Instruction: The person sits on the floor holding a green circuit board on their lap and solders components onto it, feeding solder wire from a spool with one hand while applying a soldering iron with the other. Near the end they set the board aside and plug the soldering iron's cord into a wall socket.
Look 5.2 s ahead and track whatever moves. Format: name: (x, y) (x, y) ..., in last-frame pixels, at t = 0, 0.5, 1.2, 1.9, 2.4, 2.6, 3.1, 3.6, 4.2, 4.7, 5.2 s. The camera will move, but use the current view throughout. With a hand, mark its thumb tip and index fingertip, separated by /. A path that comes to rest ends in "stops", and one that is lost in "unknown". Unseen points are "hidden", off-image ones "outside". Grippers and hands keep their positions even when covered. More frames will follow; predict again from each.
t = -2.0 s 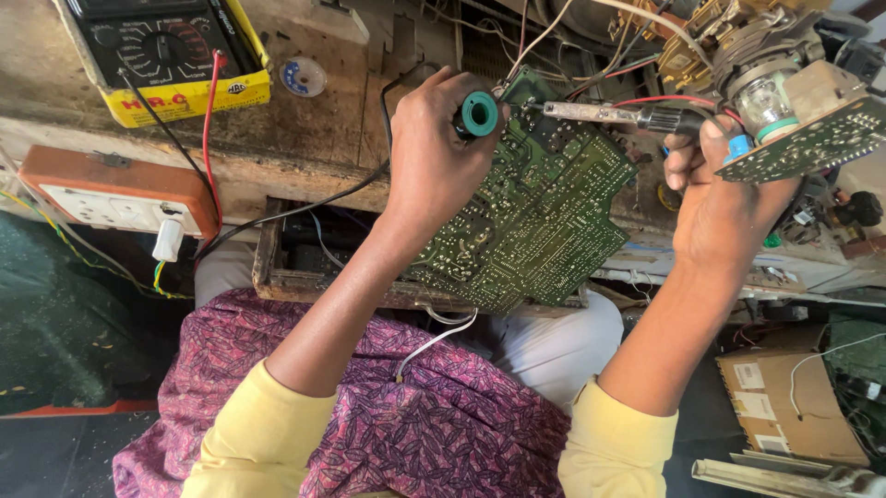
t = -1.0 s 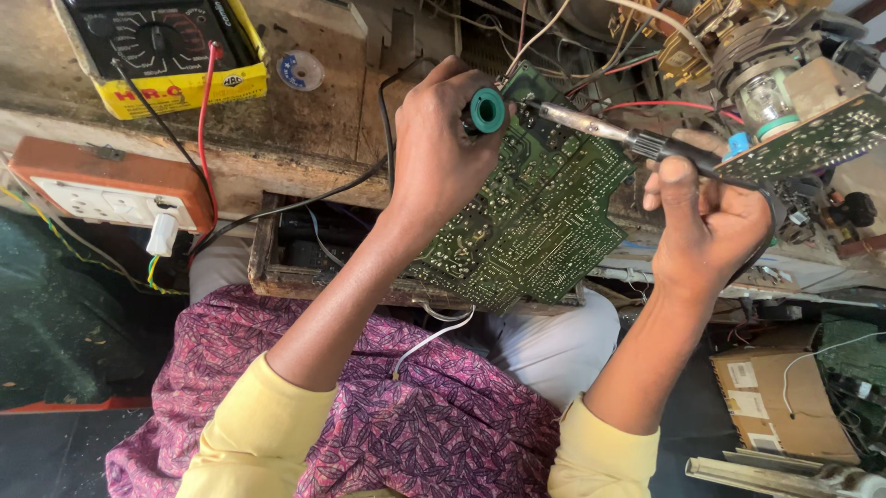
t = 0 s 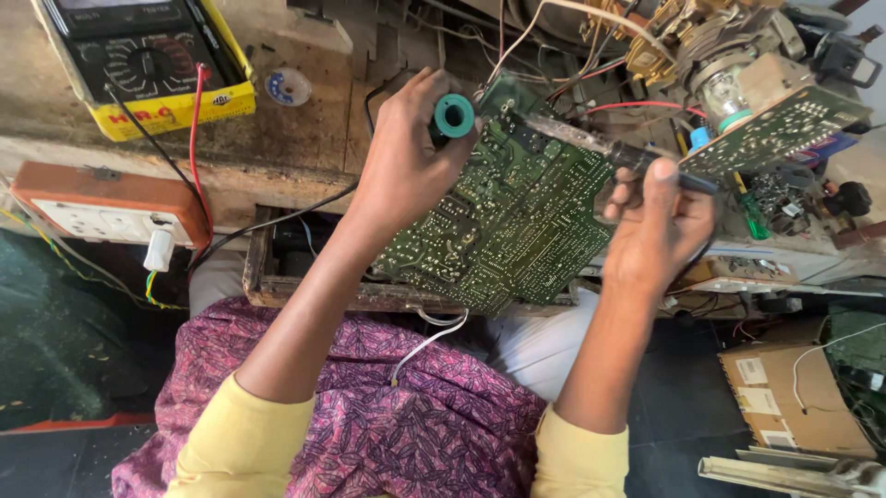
green solder wire spool: (453, 116) (465, 100) (471, 103) (477, 107) (482, 107) (478, 106) (480, 106) (346, 157) (343, 162) stops
soldering iron with black handle: (623, 154) (591, 184) (593, 182) (573, 199) (556, 208) (562, 205) (572, 200) (582, 196) (583, 198) (548, 188) (565, 195)
left hand: (480, 119)/(458, 107) (485, 106)/(471, 86) (485, 107)/(475, 88) (471, 119)/(479, 81) (472, 123)/(481, 84) (471, 121)/(477, 86) (471, 121)/(480, 88) (381, 150)/(370, 153) (374, 156)/(365, 158) stops
right hand: (667, 165)/(653, 159) (610, 202)/(614, 182) (622, 203)/(623, 188) (575, 228)/(600, 209) (556, 236)/(569, 220) (561, 231)/(576, 214) (573, 222)/(594, 199) (585, 218)/(606, 192) (596, 223)/(615, 197) (544, 208)/(577, 190) (566, 216)/(593, 199)

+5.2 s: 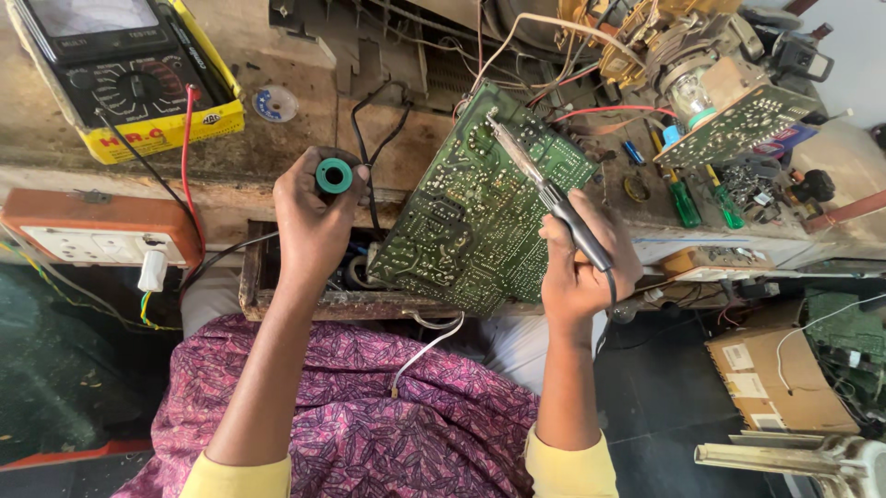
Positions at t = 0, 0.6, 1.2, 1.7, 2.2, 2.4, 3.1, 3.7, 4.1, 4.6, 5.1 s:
soldering iron with black handle: (551, 195) (566, 189) (562, 191) (557, 192) (578, 198) (587, 202) (577, 205) (568, 206) (553, 211) (567, 205) (583, 195)
right hand: (553, 215)/(577, 197) (573, 221)/(594, 194) (574, 218)/(590, 195) (572, 220)/(588, 197) (590, 230)/(611, 207) (608, 230)/(623, 208) (596, 230)/(612, 208) (581, 233)/(601, 210) (560, 239)/(584, 219) (573, 234)/(594, 211) (601, 221)/(613, 197)

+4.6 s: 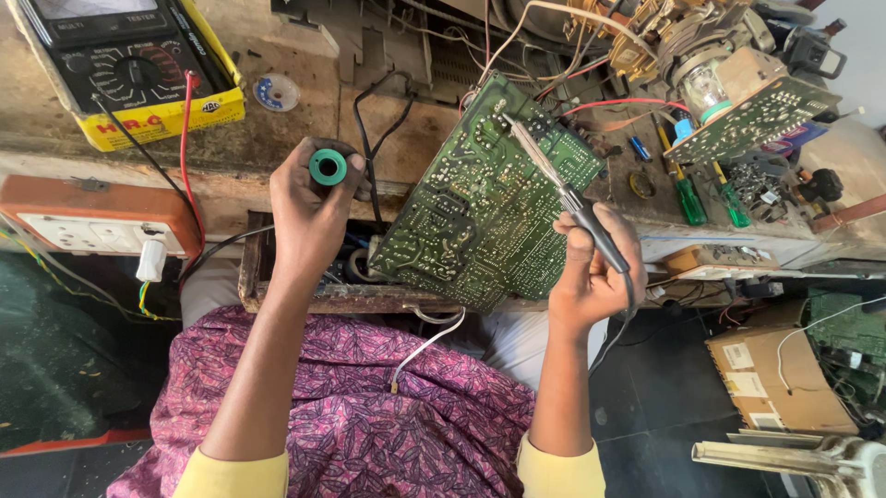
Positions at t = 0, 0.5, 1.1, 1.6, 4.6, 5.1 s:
green solder wire spool: (327, 167) (326, 167) (326, 167) (325, 168) (313, 133) (313, 133)
soldering iron with black handle: (572, 201) (588, 190) (589, 192) (583, 189) hidden hidden
right hand: (577, 231)/(599, 207) (606, 217)/(618, 193) (608, 220)/(622, 195) (599, 216)/(611, 192) (567, 271)/(571, 267) (535, 244)/(537, 245)

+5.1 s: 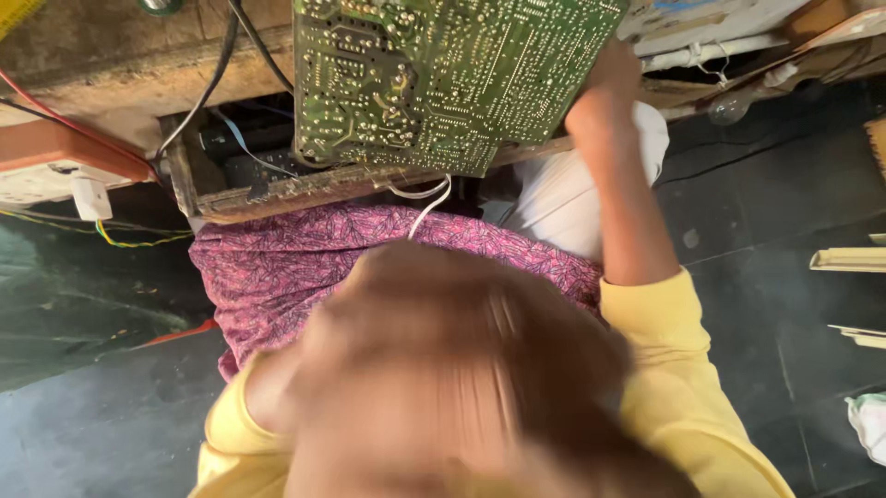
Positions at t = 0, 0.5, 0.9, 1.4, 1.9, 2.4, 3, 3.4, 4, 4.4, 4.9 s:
large green circuit board: (446, 58) (446, 58) (446, 58) (446, 58) (428, 71) (419, 66) (446, 32) (429, 23) (440, 35) (459, 41) (449, 46)
pink and white toothbrush: hidden hidden hidden hidden hidden hidden (689, 22) (620, 58) outside outside outside
left hand: (579, 389)/(599, 379) (508, 250)/(519, 232) (498, 243)/(508, 228) (486, 185)/(501, 180) (446, 203)/(489, 207) (438, 202)/(483, 209) (465, 188)/(491, 201) (456, 208)/(472, 208) (290, 3)/outside outside outside
right hand: (566, 52)/(570, 52) (561, 37)/(570, 28) (543, 50)/(560, 26) (567, 76)/(567, 47) (582, 83)/(569, 71) (530, 102)/(501, 79) (685, 43)/(687, 36) (772, 72)/(759, 65) outside outside (514, 2)/(514, 13)

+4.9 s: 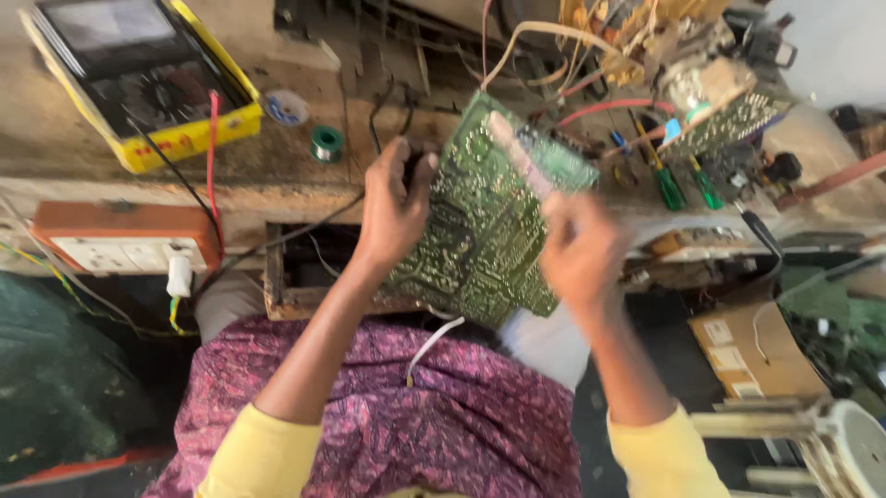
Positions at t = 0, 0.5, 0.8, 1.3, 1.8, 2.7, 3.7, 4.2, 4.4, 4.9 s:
large green circuit board: (491, 217) (492, 218) (492, 218) (495, 217) (495, 216) (494, 216) (490, 219) (492, 217) (495, 252) (495, 252)
pink and white toothbrush: (533, 173) (515, 193) (511, 186) (542, 161) (560, 159) (554, 147) (539, 207) (633, 205) (662, 232) hidden
left hand: (431, 155)/(428, 157) (432, 157)/(429, 156) (430, 158)/(429, 159) (434, 160)/(433, 160) (433, 159)/(431, 160) (436, 163)/(435, 163) (431, 160)/(429, 161) (424, 162)/(422, 158) (380, 194)/(374, 183) (201, 380)/(185, 374)
right hand: (552, 203)/(552, 208) (547, 206)/(550, 207) (550, 198)/(546, 200) (569, 184)/(566, 191) (580, 197)/(575, 198) (565, 177)/(563, 185) (572, 223)/(576, 230) (641, 236)/(644, 245) (666, 252)/(666, 277) (569, 279)/(584, 270)

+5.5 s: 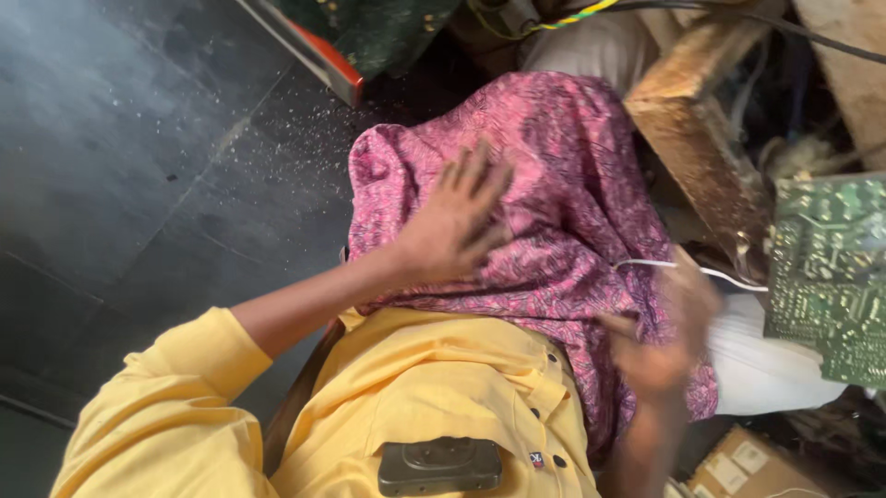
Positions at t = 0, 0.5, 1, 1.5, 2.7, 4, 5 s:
black power cord with plug: hidden hidden hidden hidden (505, 117) (413, 98) (505, 25)
left hand: (504, 229)/(495, 155) (432, 150)/(433, 146) (477, 68)/(474, 33) (529, 42)/(517, 47) (428, 134)/(445, 144) (112, 107)/(130, 109) (518, 59)/outside
right hand: (611, 317)/(692, 288) (527, 264)/(533, 274) (492, 289)/(514, 307) (475, 266)/(484, 260) (580, 92)/(553, 101) (487, 146)/(456, 133) (519, 146)/(516, 137)

